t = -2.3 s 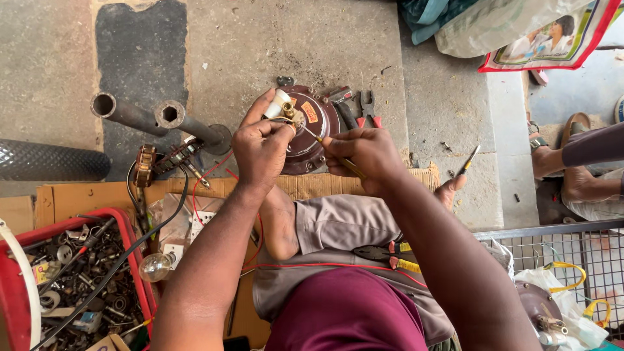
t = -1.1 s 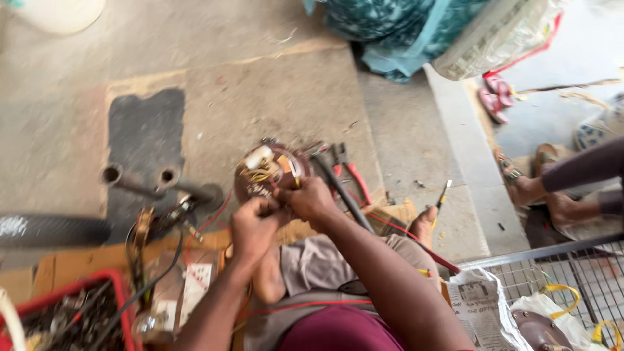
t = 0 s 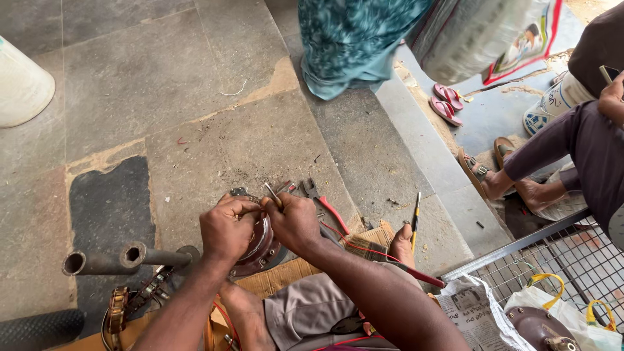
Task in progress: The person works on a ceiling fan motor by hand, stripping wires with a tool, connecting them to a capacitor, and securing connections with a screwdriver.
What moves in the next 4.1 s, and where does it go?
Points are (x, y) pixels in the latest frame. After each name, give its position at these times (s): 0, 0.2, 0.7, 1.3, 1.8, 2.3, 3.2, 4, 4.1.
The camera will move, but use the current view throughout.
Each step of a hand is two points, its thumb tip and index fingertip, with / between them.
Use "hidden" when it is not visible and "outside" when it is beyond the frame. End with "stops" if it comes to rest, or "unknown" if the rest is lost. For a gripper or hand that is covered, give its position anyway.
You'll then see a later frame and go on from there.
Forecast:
yellow-handled screwdriver: (280, 204) (275, 203) hidden hidden (310, 192) (302, 200) (307, 206) (314, 202) (312, 202)
yellow fan wires with connector: (250, 203) hidden hidden hidden hidden (265, 206) (263, 214) (241, 218) (238, 219)
left hand: (254, 209)/(257, 205) (256, 214)/(257, 211) (253, 212)/(252, 208) (253, 214)/(255, 205) (271, 210)/(266, 205) (269, 210)/(268, 206) (269, 214)/(269, 210) (268, 225)/(268, 220) (262, 235)/(262, 227)
right hand: (264, 200)/(276, 213) (263, 199)/(272, 209) (252, 210)/(254, 208) (257, 200)/(272, 209) (290, 191)/(292, 200) (286, 207)/(286, 201) (287, 202)/(282, 204) (292, 204)/(288, 207) (287, 206)/(283, 198)

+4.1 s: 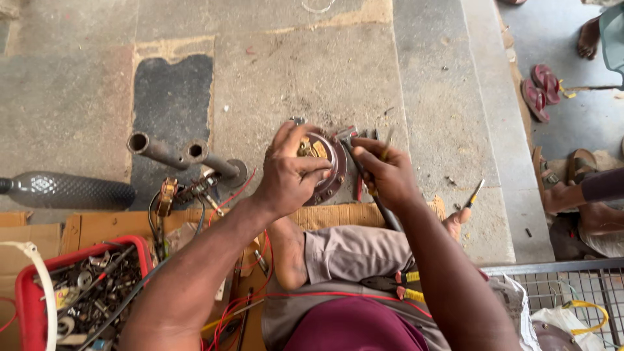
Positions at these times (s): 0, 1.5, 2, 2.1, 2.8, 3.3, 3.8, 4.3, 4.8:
yellow-handled screwdriver: (383, 156) (349, 179) (343, 180) (343, 180) (349, 180) (345, 179) (340, 175) stops
yellow fan wires with connector: (306, 150) (296, 165) (297, 165) (296, 166) (298, 165) stops
left hand: (326, 174)/(328, 166) (302, 173)/(303, 166) (303, 171)/(299, 171) (303, 172)/(299, 172) (303, 171)/(299, 172) (302, 169)/(298, 171) (305, 168)/(302, 170) (306, 167)/(305, 170) (307, 166)/(306, 161)
right hand: (357, 152)/(352, 143) (355, 184)/(353, 178) (347, 186)/(345, 176) (348, 185)/(345, 178) (355, 168)/(348, 177) (352, 169)/(346, 189) (347, 171)/(345, 186) (345, 174)/(343, 183) (342, 177)/(341, 178)

